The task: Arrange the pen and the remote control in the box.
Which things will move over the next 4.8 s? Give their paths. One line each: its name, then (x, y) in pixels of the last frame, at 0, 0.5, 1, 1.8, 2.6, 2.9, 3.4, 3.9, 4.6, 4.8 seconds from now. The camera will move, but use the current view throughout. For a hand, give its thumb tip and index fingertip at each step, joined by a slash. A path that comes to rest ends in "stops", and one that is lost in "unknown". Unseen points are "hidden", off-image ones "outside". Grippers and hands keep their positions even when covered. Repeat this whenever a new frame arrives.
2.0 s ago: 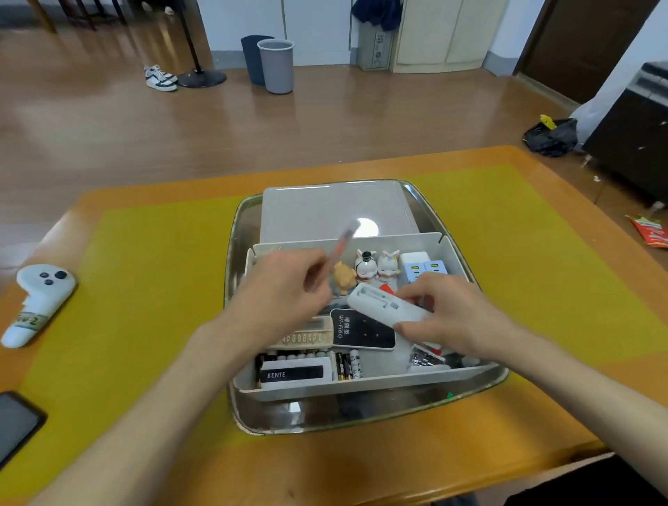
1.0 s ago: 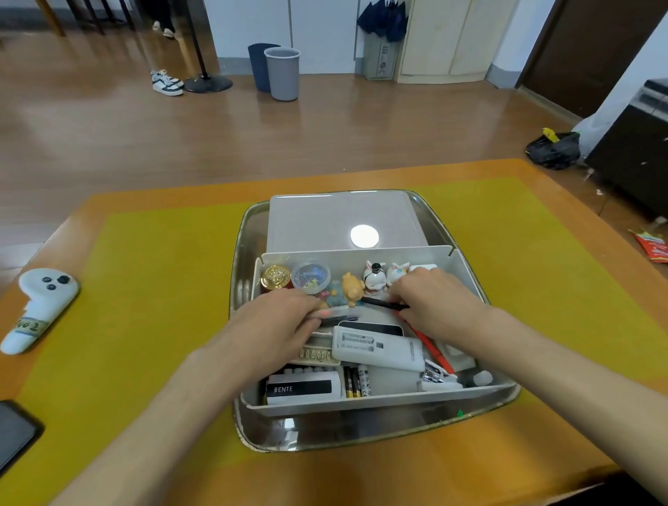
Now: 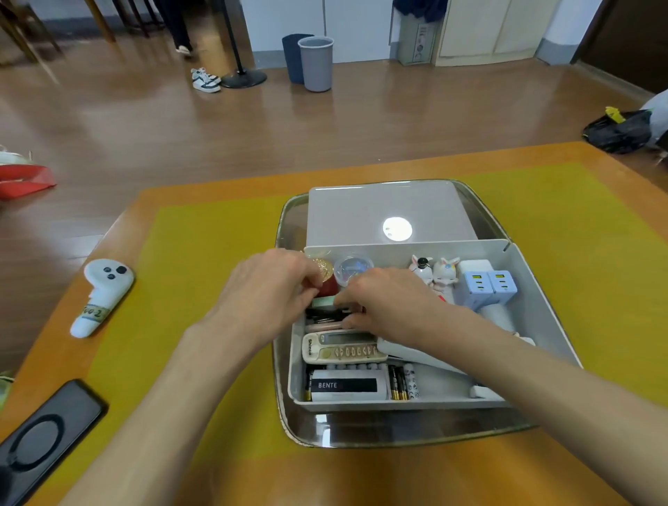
white remote control: (417, 356) (417, 356) (417, 356) (417, 356) (426, 339) (432, 340) (452, 311) (433, 330) (476, 312) (480, 314)
black pen: (326, 314) (367, 327) (374, 303) (353, 315) stops
red pen: (499, 355) (485, 344) (464, 321) (378, 313) (388, 322) (391, 320) (390, 324) (391, 324) (372, 338) (366, 342)
black pocket Wi-Fi device: (459, 352) (459, 352) (459, 352) (459, 352) (425, 369) (432, 365) (448, 328) (425, 343) (458, 365) (455, 361)
left hand: (315, 285)/(323, 283) (355, 323)/(364, 319) (361, 306)/(368, 296) (325, 272)/(330, 269) (381, 321)/(372, 314) (378, 318)/(371, 311) (376, 322)/(370, 316) (390, 319)/(383, 303) (427, 347)/(436, 328) (447, 365)/(461, 340)
right hand: (337, 315)/(338, 304) (473, 325)/(476, 329) (468, 321)/(455, 303) (386, 300)/(372, 295) (437, 365)/(431, 326) (445, 366)/(437, 328) (452, 339)/(476, 323) (426, 356)/(455, 336) (491, 306)/(479, 310) (496, 299)/(487, 302)

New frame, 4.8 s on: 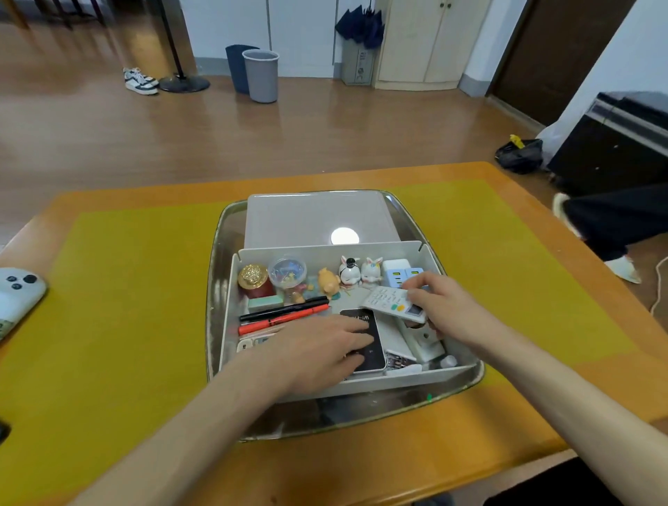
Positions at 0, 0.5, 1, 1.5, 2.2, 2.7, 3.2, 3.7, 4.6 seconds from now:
white remote control: (395, 304) (415, 308) (427, 332) (410, 317) (366, 347) (368, 343) (369, 335) (375, 316) (370, 309)
black pocket Wi-Fi device: (365, 340) (363, 325) (376, 312) stops
small blue and white stapler: (402, 363) (402, 363) (402, 363) (402, 363) (402, 363) (402, 363) (396, 360) (422, 302) (337, 325)
left hand: (367, 350)/(381, 328) (357, 350)/(361, 323) (372, 336)/(370, 314) (342, 321)/(345, 303) (372, 357)/(380, 312) (363, 369)/(372, 297) (368, 366)/(373, 300) (374, 362)/(389, 311) (302, 348)/(297, 328)
right hand: (410, 291)/(402, 294) (431, 292)/(421, 295) (433, 322)/(426, 321) (411, 310)/(404, 314) (416, 316)/(416, 301) (400, 324)/(408, 298) (391, 368)/(411, 353) (422, 301)/(452, 312) (337, 329)/(377, 328)

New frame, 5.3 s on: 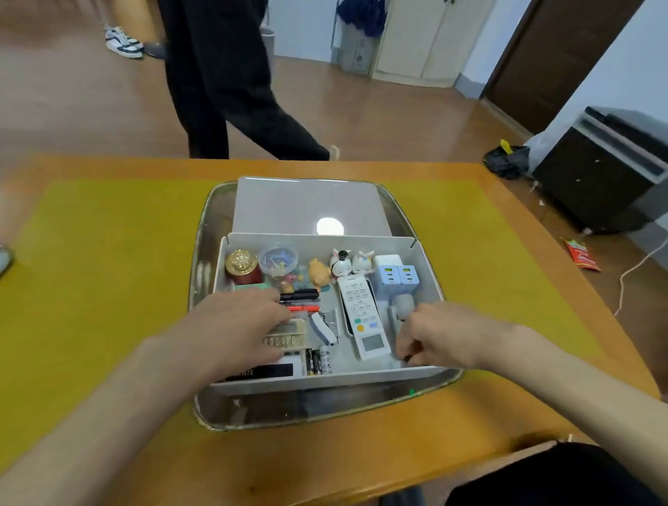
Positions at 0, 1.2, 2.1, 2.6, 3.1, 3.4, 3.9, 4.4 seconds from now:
beige remote control: (284, 335) (284, 335) (284, 335) (258, 338) (255, 340) (272, 337) stops
left hand: (293, 347)/(293, 318) (300, 344)/(299, 321) (266, 326)/(275, 303) (249, 305)/(250, 291) (253, 311)/(258, 297) (270, 341)/(280, 320) (271, 353)/(276, 321) (274, 351)/(283, 315)
right hand: (405, 359)/(406, 357) (416, 352)/(439, 347) (324, 336)/(334, 336) (281, 347)/(268, 315) (281, 350)/(275, 320) (348, 291)/(357, 289) (342, 314)/(368, 287) (360, 334)/(378, 312)

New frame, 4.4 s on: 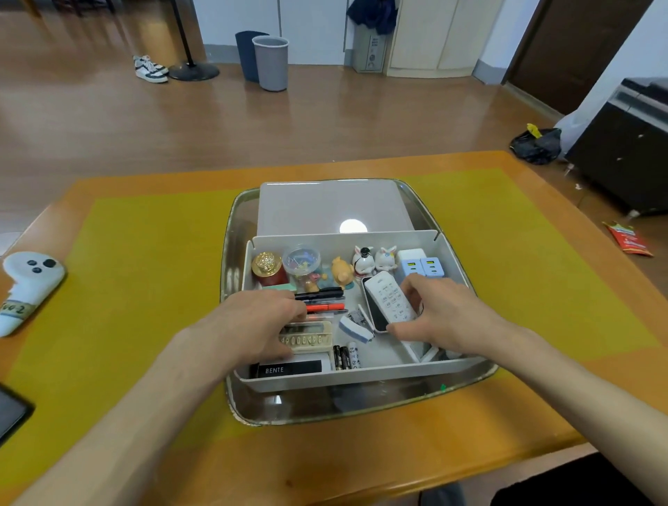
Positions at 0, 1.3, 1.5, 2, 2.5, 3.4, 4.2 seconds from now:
white remote control: (396, 308) (447, 340) (447, 345) (442, 347) (432, 345) stops
left hand: (302, 349)/(309, 313) (400, 347)/(403, 326) (402, 352)/(406, 332) (395, 352)/(396, 345) (384, 347)/(384, 342) (364, 341)/(366, 344) (386, 347)/(388, 344)
right hand: (386, 330)/(403, 307) (455, 348)/(470, 338) (473, 339)/(482, 335) (427, 312)/(421, 311) (424, 322)/(416, 326) (444, 337)/(412, 310) (448, 325)/(440, 317)

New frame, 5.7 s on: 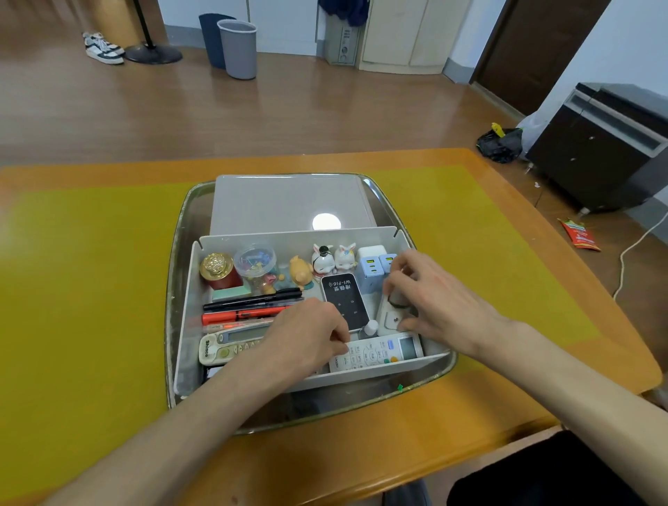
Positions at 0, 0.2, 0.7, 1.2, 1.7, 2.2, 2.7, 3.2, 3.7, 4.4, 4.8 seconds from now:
small bottle with white cap: (369, 330) (369, 330) (369, 330) (369, 330) (369, 330) (369, 330) (395, 332) (415, 296) (413, 298) (374, 290) (309, 306)
white folding gadget with cylindrical head: (394, 313) (395, 309) (395, 304) (363, 277) (343, 303) (353, 300) (357, 304) (350, 294) (351, 299) (346, 301) (346, 301)
left hand: (349, 341)/(349, 336) (350, 343)/(350, 337) (347, 349)/(349, 345) (304, 306)/(308, 305) (298, 311)/(297, 309) (313, 322)/(316, 316) (362, 335)/(373, 295) (356, 325)/(352, 302) (359, 327)/(350, 295) (365, 308)/(357, 296) (312, 320)/(300, 316)
right hand: (403, 326)/(391, 292) (398, 323)/(384, 273) (404, 310)/(376, 283) (365, 270)/(351, 236) (340, 280)/(324, 271) (351, 308)/(340, 258) (400, 332)/(404, 322) (408, 292)/(407, 294) (401, 291)/(398, 283) (359, 287)/(357, 280) (389, 352)/(397, 342)

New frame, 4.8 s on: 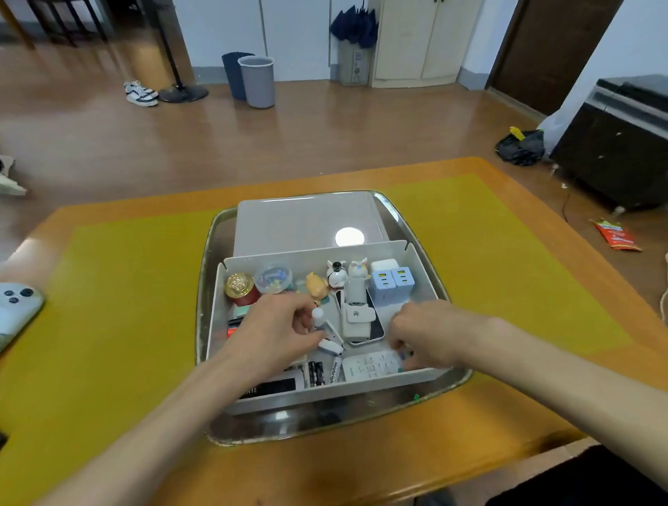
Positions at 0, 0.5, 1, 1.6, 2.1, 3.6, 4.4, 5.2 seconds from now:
white remote control: (378, 364) (405, 338) (413, 335) (409, 333) (411, 346) (383, 365) stops
small bottle with white cap: (317, 318) (315, 316) (326, 318) (338, 327) (340, 330) (354, 317) (423, 331) hidden
left hand: (325, 332)/(314, 329) (334, 324)/(325, 317) (338, 331)/(329, 328) (349, 339)/(340, 334) (351, 340)/(341, 335) (360, 333)/(356, 324) (384, 321)/(383, 302) (278, 361)/(281, 321)
right hand: (402, 362)/(410, 352) (416, 314)/(393, 326) (417, 325)/(389, 315) (416, 328)/(384, 322) (374, 324)/(398, 301) (408, 307)/(412, 306) (431, 286)/(423, 281) (324, 309)/(328, 280)

